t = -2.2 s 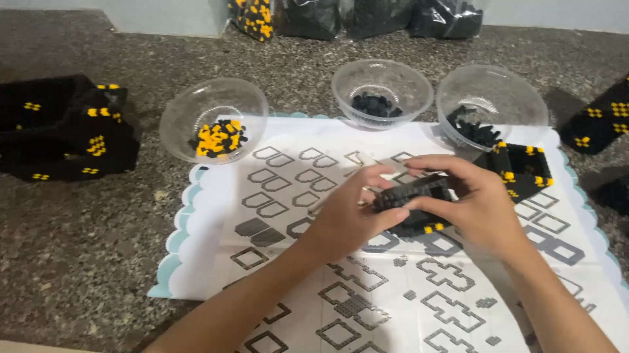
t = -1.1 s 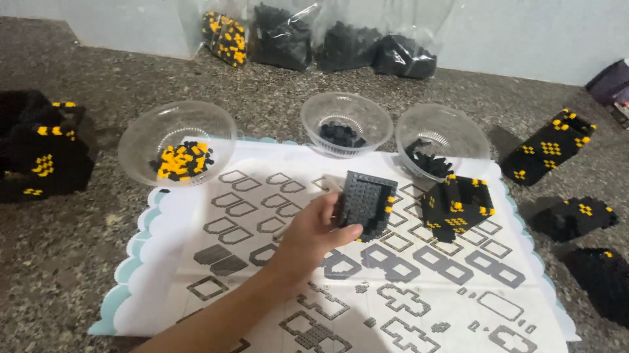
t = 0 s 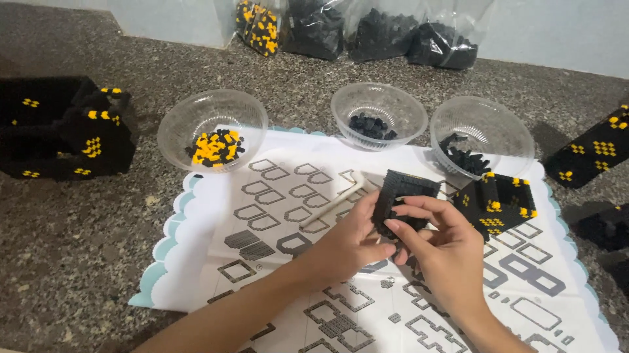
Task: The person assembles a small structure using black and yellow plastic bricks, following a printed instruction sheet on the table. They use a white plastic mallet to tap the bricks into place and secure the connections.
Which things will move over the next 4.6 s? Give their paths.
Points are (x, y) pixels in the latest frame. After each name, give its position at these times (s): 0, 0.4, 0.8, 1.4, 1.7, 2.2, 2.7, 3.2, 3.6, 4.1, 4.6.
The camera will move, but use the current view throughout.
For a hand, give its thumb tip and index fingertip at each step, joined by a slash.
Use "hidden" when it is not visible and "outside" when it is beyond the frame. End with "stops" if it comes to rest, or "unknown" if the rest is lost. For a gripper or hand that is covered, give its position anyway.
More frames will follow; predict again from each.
black brick pocket-shaped structure with yellow accents: (405, 204) (415, 200) (419, 204) (426, 230) (429, 231) (417, 205) (410, 204) (408, 204) stops
small black brick: hidden hidden hidden hidden hidden hidden (330, 149) (341, 157) (384, 201) (390, 210) (387, 212)
left hand: (398, 246)/(400, 193) (386, 203)/(378, 154) (447, 130)/(454, 129) (467, 134)/(479, 140) (467, 135)/(477, 140) (367, 122)/(382, 108) (328, 152)/(334, 140) (345, 167)/(344, 150) (376, 205)/(382, 194) (384, 211)/(386, 201) (388, 214)/(391, 204)
right hand: (391, 226)/(405, 204) (405, 214)/(417, 200) (404, 219)/(406, 208) (415, 224)/(411, 217) (417, 227)/(420, 229) (402, 218)/(416, 205) (395, 222)/(413, 209) (395, 223)/(413, 205) stops

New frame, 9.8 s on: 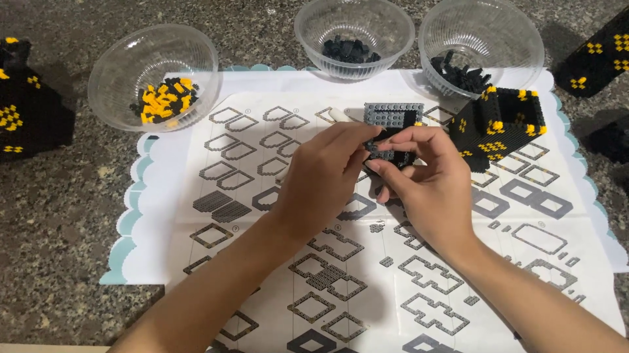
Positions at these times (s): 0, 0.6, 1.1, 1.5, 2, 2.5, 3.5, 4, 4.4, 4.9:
left hand: (364, 146)/(378, 127) (364, 149)/(374, 125) (362, 147)/(372, 124) (362, 147)/(372, 121) (361, 145)/(376, 121) (363, 149)/(366, 110) (374, 158)/(364, 133) stops

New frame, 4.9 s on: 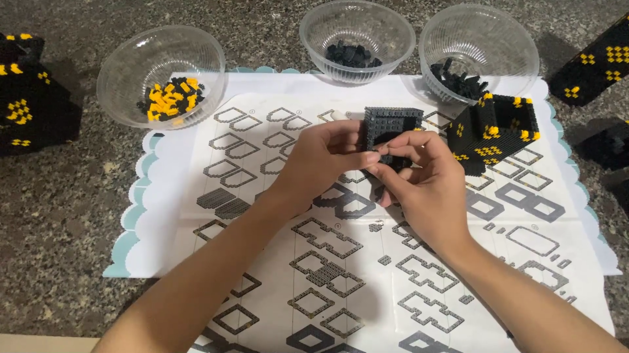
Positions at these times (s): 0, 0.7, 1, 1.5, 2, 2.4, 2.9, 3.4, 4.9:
white plastic mallet: hidden hidden hidden hidden hidden (313, 136) (359, 113) (358, 148) (331, 74)
left hand: (375, 157)/(370, 136) (365, 144)/(369, 134) (375, 151)/(375, 133) (377, 148)/(377, 135) (349, 131)/(353, 120) (288, 143)/(289, 140) (333, 149)/(336, 143) (329, 177)/(338, 159) (365, 103)/(356, 125)
right hand: (373, 166)/(391, 148) (375, 166)/(395, 144) (372, 168)/(393, 145) (370, 170)/(393, 144) (376, 168)/(399, 139) (385, 167)/(397, 132) (393, 163)/(396, 125) (393, 156)/(396, 131) (378, 173)/(403, 126)

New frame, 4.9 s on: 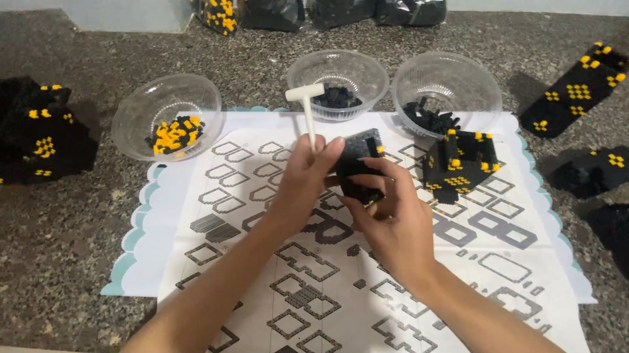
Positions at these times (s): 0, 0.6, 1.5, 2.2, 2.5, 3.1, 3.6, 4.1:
black brick pocket-shaped structure with yellow accents: (361, 163) (346, 165) (369, 167) (379, 169) (381, 170) (365, 158) stops
white plastic mallet: (309, 116) (295, 119) (323, 131) (331, 136) (332, 135) (312, 131) (308, 124) (303, 122)
left hand: (337, 140)/(332, 158) (331, 146)/(307, 162) (348, 182)/(333, 173) (356, 186)/(334, 181) (357, 187)/(336, 180) (340, 169)/(324, 163) (335, 169)/(326, 160) (330, 162)/(310, 163)
right hand: (350, 201)/(370, 160) (343, 198)/(363, 162) (346, 196)/(378, 161) (358, 194)/(388, 163) (358, 191)/(388, 162) (391, 162)/(387, 141) (389, 159)/(364, 138) (399, 162)/(368, 145)

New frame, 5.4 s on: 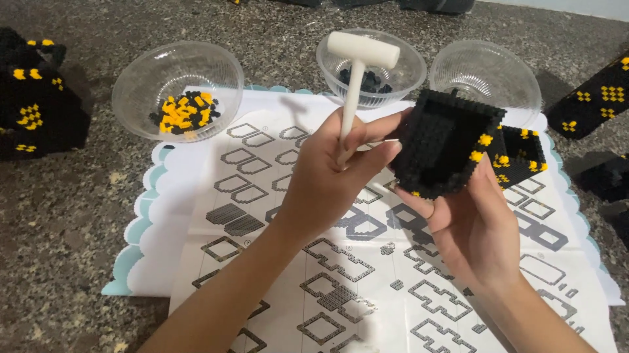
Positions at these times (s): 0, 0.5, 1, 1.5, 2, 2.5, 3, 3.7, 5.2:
black brick pocket-shaped structure with yellow accents: (447, 142) (449, 143) (437, 147) (442, 159) (446, 167) (443, 168) (441, 168) (456, 143) (435, 192)
white plastic mallet: (354, 88) (356, 88) (359, 90) (361, 103) (373, 115) (372, 114) (370, 114) (361, 105) (439, 194)
left hand: (392, 147)/(391, 137) (399, 152)/(374, 155) (411, 165)/(392, 140) (428, 183)/(404, 144) (438, 196)/(373, 181) (438, 195)/(372, 181) (436, 194)/(389, 172) (398, 160)/(400, 146) (405, 167)/(384, 191)
right hand: (471, 164)/(448, 129) (476, 158)/(437, 134) (461, 167)/(422, 151) (451, 178)/(418, 169) (447, 175)/(428, 180) (441, 180)/(429, 189) (439, 179)/(426, 184) (482, 177)/(476, 132) (401, 233)/(441, 198)

